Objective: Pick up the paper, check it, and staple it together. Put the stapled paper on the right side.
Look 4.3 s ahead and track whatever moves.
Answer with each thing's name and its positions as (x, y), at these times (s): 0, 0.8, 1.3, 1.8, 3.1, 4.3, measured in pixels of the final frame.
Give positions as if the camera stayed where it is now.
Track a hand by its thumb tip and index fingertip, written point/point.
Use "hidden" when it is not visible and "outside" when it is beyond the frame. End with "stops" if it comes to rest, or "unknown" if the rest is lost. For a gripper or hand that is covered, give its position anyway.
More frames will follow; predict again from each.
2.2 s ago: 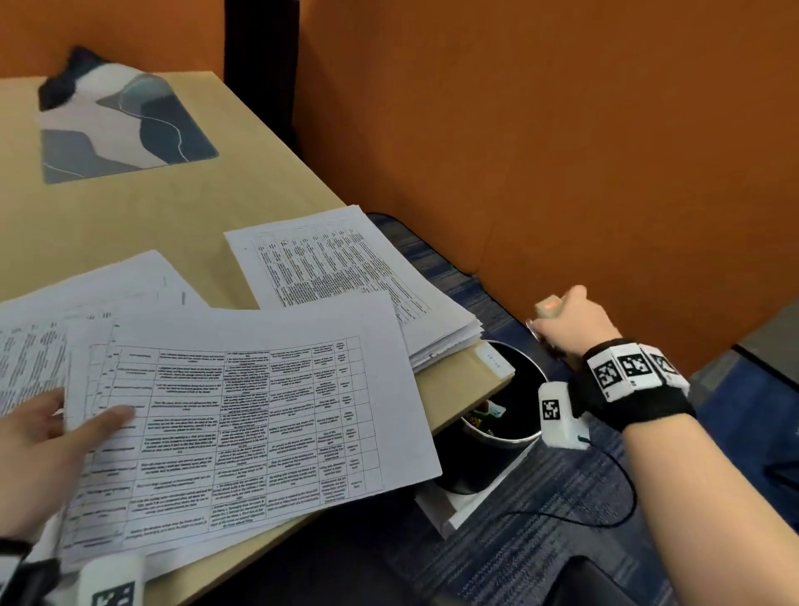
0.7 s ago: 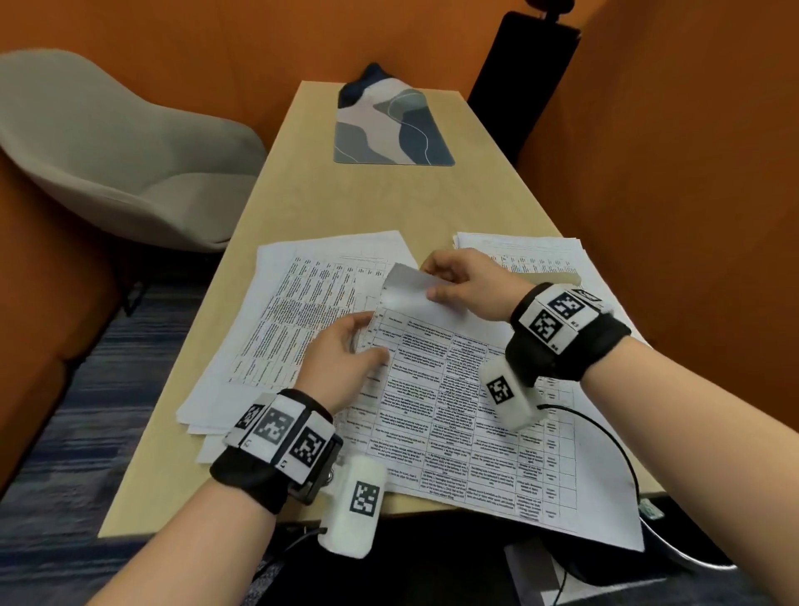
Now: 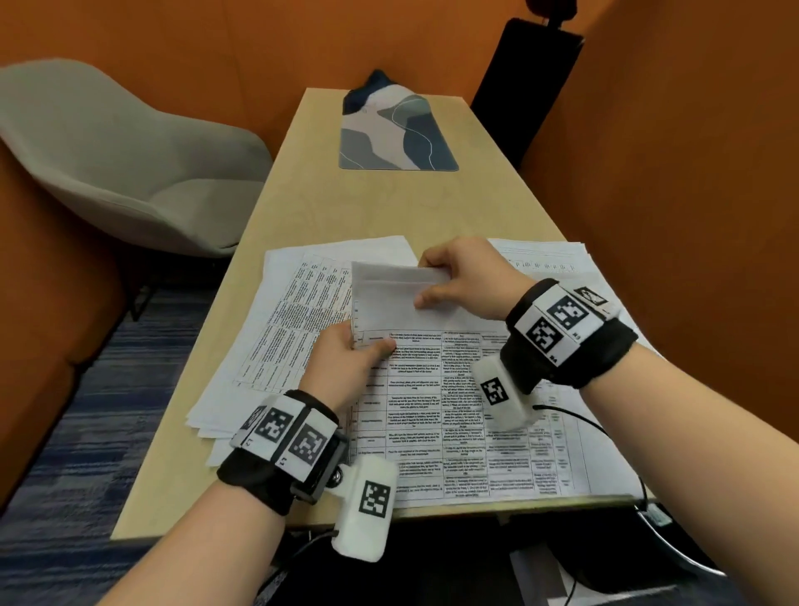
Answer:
printed sheets with table: (456, 394) (403, 184) (376, 234) (369, 232) (388, 220) (379, 206)
left hand: (394, 340)/(388, 327) (313, 278)/(287, 265) (330, 269)/(311, 239) (297, 237)/(297, 227) (304, 245)/(298, 220) (308, 204)/(309, 195)
right hand: (412, 302)/(419, 288) (435, 243)/(438, 227) (425, 280)/(427, 255) (408, 263)/(425, 245) (444, 221)/(489, 171) (453, 225)/(453, 205)

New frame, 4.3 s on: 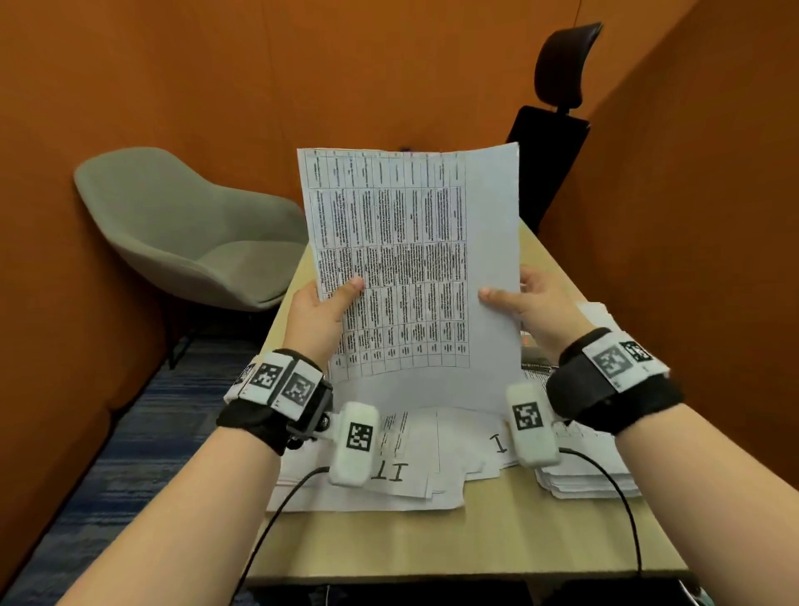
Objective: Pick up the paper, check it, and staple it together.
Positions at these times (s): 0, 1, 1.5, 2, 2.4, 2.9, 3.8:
printed sheets with table: (415, 275) (424, 292) (457, 456) (477, 485) (479, 486) (480, 482) (475, 486)
beige stapler: (534, 359) (534, 359) (534, 359) (534, 352) (525, 289) (536, 360) (567, 365)
left hand: (355, 274)/(355, 266) (365, 269)/(359, 256) (424, 343)/(388, 304) (413, 355)/(412, 362) (422, 351)/(425, 350) (422, 354)/(436, 336) (417, 349)/(430, 327)
right hand: (479, 291)/(478, 274) (475, 264)/(476, 260) (459, 374)/(468, 373) (537, 343)/(544, 329) (515, 302)/(538, 292) (520, 342)/(541, 350) (466, 348)/(466, 331)

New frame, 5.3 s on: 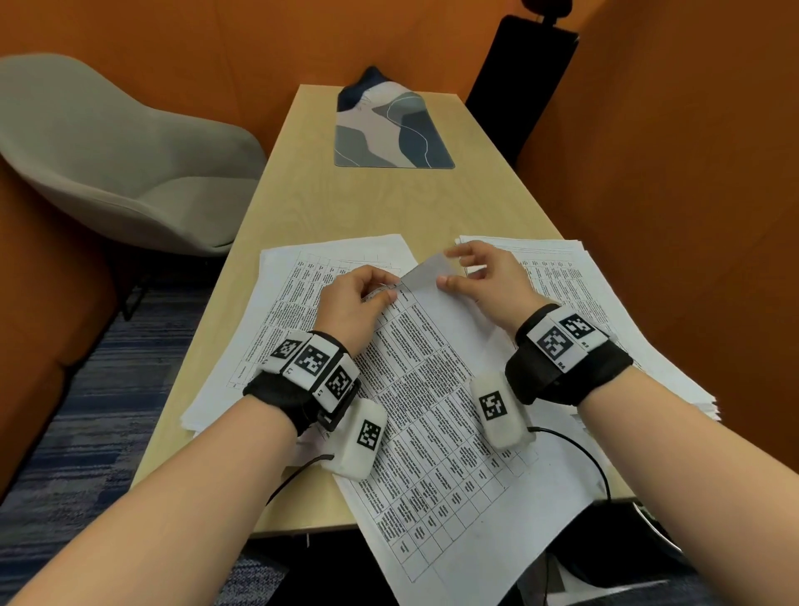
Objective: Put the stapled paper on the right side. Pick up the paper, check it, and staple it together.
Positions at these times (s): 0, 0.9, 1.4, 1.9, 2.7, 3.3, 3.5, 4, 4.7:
printed sheets with table: (447, 425) (415, 324) (407, 306) (408, 311) (406, 278) (405, 274) (408, 277) (414, 282) (408, 172)
left hand: (394, 289)/(399, 282) (314, 271)/(320, 266) (305, 270)/(311, 266) (304, 272)/(283, 249) (298, 267)/(286, 255) (310, 270)/(307, 255) (316, 270)/(314, 254) (311, 265)/(318, 260) (308, 260)/(271, 246)
right hand: (435, 277)/(444, 258) (490, 266)/(540, 232) (506, 238)/(513, 242) (512, 248)/(531, 220) (487, 260)/(485, 239) (495, 268)/(491, 243) (498, 252)/(496, 243) (505, 256)/(502, 250) (438, 236)/(445, 226)

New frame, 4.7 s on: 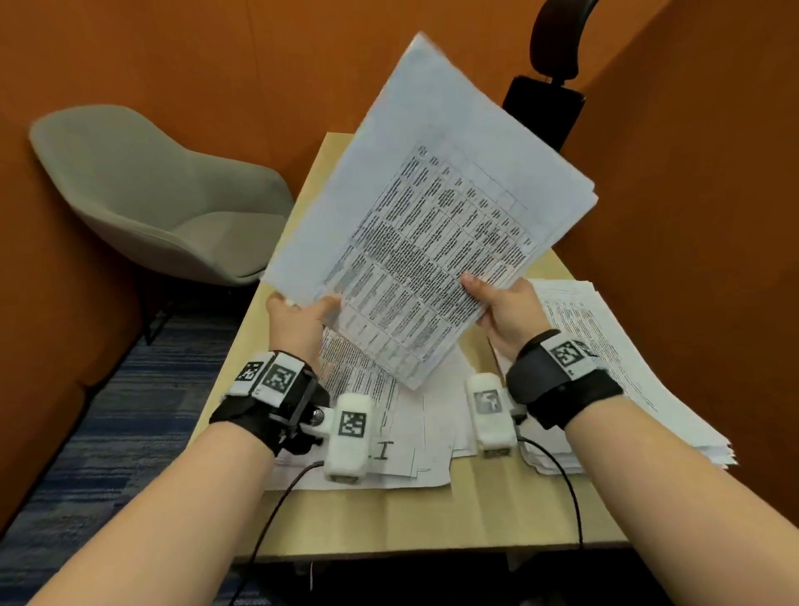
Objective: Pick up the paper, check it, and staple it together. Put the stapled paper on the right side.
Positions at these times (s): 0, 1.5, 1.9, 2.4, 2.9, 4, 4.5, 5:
printed sheets with table: (431, 219) (425, 302) (427, 264) (410, 305) (421, 348) (432, 348) (441, 353) (438, 320)
beige stapler: hidden hidden (513, 324) (521, 333) (527, 340) (563, 202) (564, 201) (584, 253)
left hand: (337, 294)/(303, 281) (387, 259)/(384, 270) (342, 247)/(259, 207) (371, 280)/(349, 290) (375, 313)/(371, 319) (392, 324)/(385, 346) (402, 327)/(410, 359) (381, 289)/(386, 295)
right hand: (458, 277)/(463, 267) (417, 235)/(381, 178) (462, 218)/(463, 223) (483, 306)/(482, 299) (530, 345)/(547, 347) (524, 195)/(546, 183) (540, 179)/(538, 191) (559, 219)/(551, 235)

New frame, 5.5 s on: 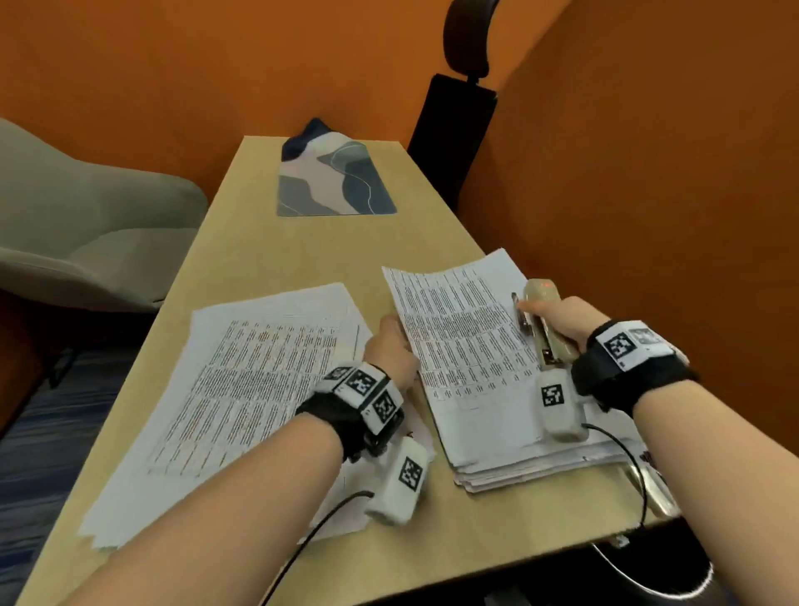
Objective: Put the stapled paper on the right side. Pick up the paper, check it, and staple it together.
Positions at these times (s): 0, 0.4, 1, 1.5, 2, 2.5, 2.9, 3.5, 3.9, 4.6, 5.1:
beige stapler: (541, 319) (519, 320) (507, 346) (507, 346) hidden hidden hidden (412, 283) (334, 362) (341, 381) (327, 405)
printed sheets marked IT: (250, 394) (250, 394) (283, 405) (281, 406) (263, 384) (290, 355) (377, 398) (376, 410) (364, 427) (376, 446) (404, 441)
left hand: (412, 357)/(395, 315) (418, 342)/(404, 323) (245, 357)/(223, 364) (217, 357)/(201, 339) (254, 300)/(232, 239) (238, 252)/(234, 257) (298, 338)/(298, 345) (303, 357)/(304, 360) (307, 361)/(317, 368) (318, 385)/(326, 387) (305, 401)/(312, 408)
right hand: (511, 300)/(535, 321) (493, 326)/(518, 335) (339, 351)/(360, 339) (356, 337)/(360, 328) (356, 298)/(370, 290) (375, 322)/(367, 306) (453, 299)/(448, 300) (404, 301)/(423, 270) (320, 386)/(347, 354) (321, 398)/(348, 369) (302, 408)/(337, 378)

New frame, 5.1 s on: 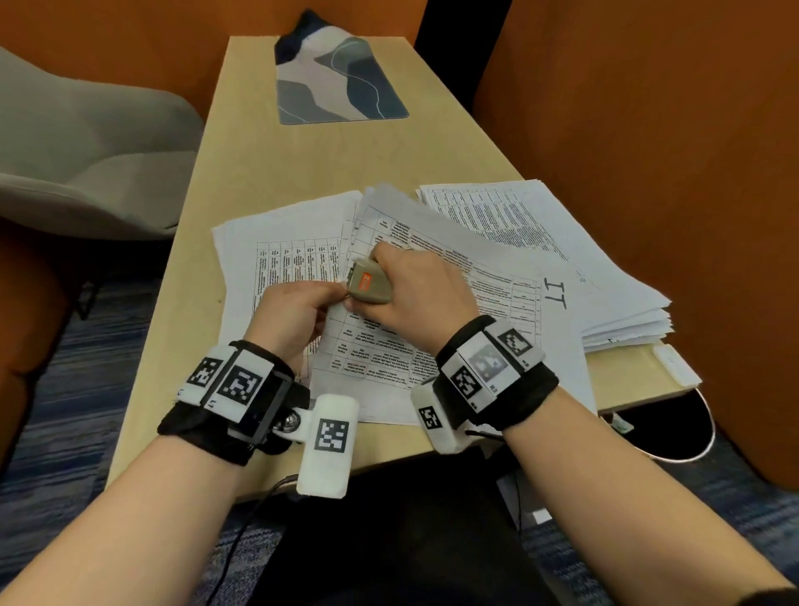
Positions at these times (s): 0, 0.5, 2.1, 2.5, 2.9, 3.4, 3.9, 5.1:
beige stapler: (368, 284) (377, 284) (749, 320) (517, 240) (528, 236) (551, 229) stops
printed sheets marked IT: (443, 319) (451, 316) (422, 355) (449, 349) (434, 346) (429, 340) (430, 345) (335, 174)
left hand: (341, 291)/(350, 295) (350, 301)/(360, 298) (323, 321)/(327, 308) (358, 311)/(348, 290) (347, 307)/(338, 280) (342, 302)/(359, 264) (350, 285)/(354, 259) (250, 102)/(236, 68)
right hand: (341, 293)/(372, 267) (350, 295)/(379, 268) (733, 319)/(780, 307) (510, 240)/(513, 228) (414, 236)/(399, 204) (414, 226)/(412, 221) (382, 241)/(391, 206) (423, 79)/(410, 43)

